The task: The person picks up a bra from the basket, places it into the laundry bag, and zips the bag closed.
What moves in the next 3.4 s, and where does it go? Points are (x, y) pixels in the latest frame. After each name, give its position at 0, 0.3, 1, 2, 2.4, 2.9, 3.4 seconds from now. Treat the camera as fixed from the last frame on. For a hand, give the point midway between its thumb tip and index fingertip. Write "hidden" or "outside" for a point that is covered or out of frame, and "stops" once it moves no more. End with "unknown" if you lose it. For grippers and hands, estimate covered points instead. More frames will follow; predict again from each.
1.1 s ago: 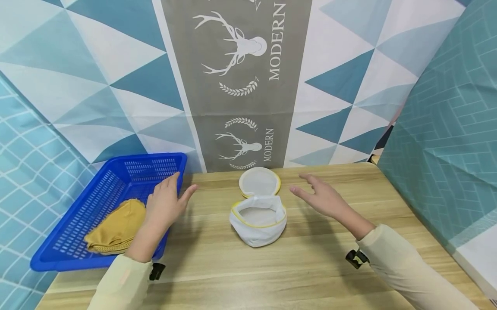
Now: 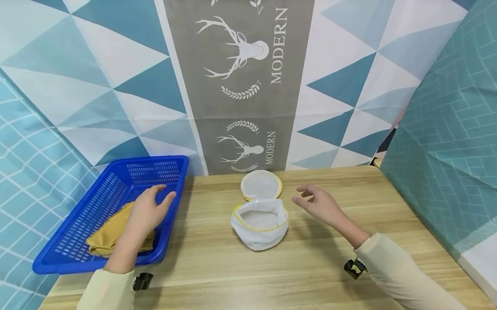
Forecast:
left hand: (163, 190) (154, 192) (131, 199) (111, 207) (106, 209) (100, 211) (94, 212)
right hand: (292, 195) (289, 197) (284, 204) (281, 208) stops

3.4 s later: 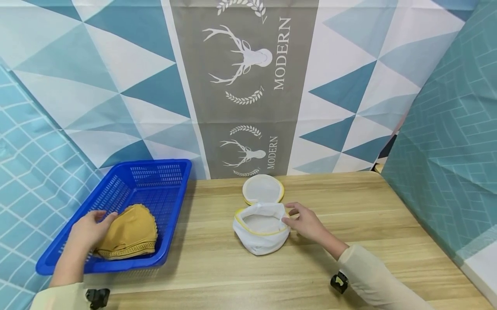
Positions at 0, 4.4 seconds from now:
left hand: (98, 213) (105, 222)

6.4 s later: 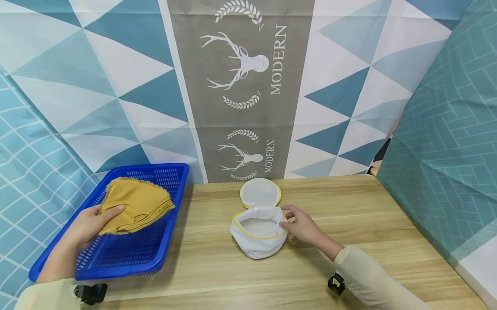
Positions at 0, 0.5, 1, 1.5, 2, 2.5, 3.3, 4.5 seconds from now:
mustard yellow bra: (136, 205) (154, 199) (173, 195) (188, 195) (199, 197) (210, 195) (232, 198) (246, 200)
left hand: (114, 212) (134, 199) (153, 193) (167, 190) (179, 191) (190, 189) (212, 190) (226, 191)

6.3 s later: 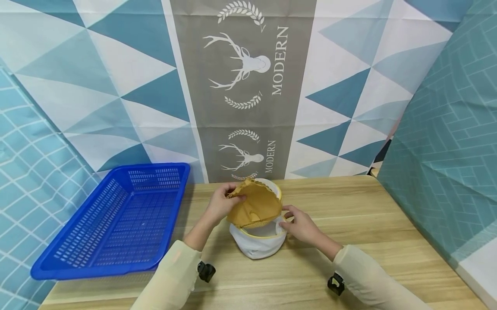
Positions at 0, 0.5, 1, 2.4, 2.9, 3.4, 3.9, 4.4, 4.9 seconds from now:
mustard yellow bra: (255, 204) (254, 205) (255, 208) (257, 213) (261, 213) (261, 214) (261, 216) stops
left hand: (239, 195) (239, 196) (241, 196) (244, 202) (246, 201) (246, 204) (245, 205) stops

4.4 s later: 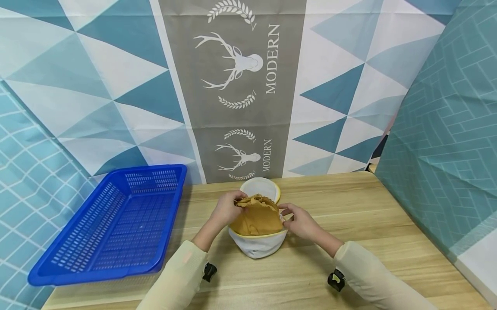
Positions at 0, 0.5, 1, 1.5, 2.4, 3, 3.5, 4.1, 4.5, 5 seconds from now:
left hand: (242, 206) (242, 208) (243, 209) (240, 210) (238, 210) (227, 209) (230, 212) stops

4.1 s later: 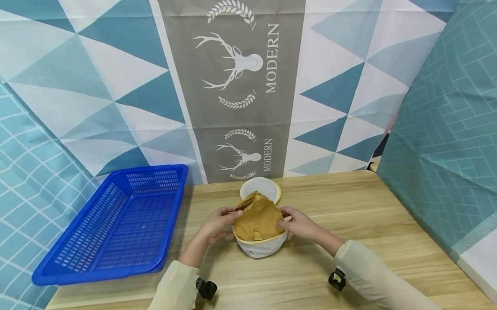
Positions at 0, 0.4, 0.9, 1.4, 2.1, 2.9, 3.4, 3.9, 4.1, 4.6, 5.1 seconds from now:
left hand: (234, 212) (236, 216) (232, 215) (233, 220) (236, 214) (236, 216) (236, 217) (244, 221) (244, 223) (246, 223) (244, 227)
right hand: (272, 218) (271, 220) (272, 222) (272, 223) (271, 211) (269, 214) (268, 219) (269, 219) (267, 221) (267, 228) (268, 221)

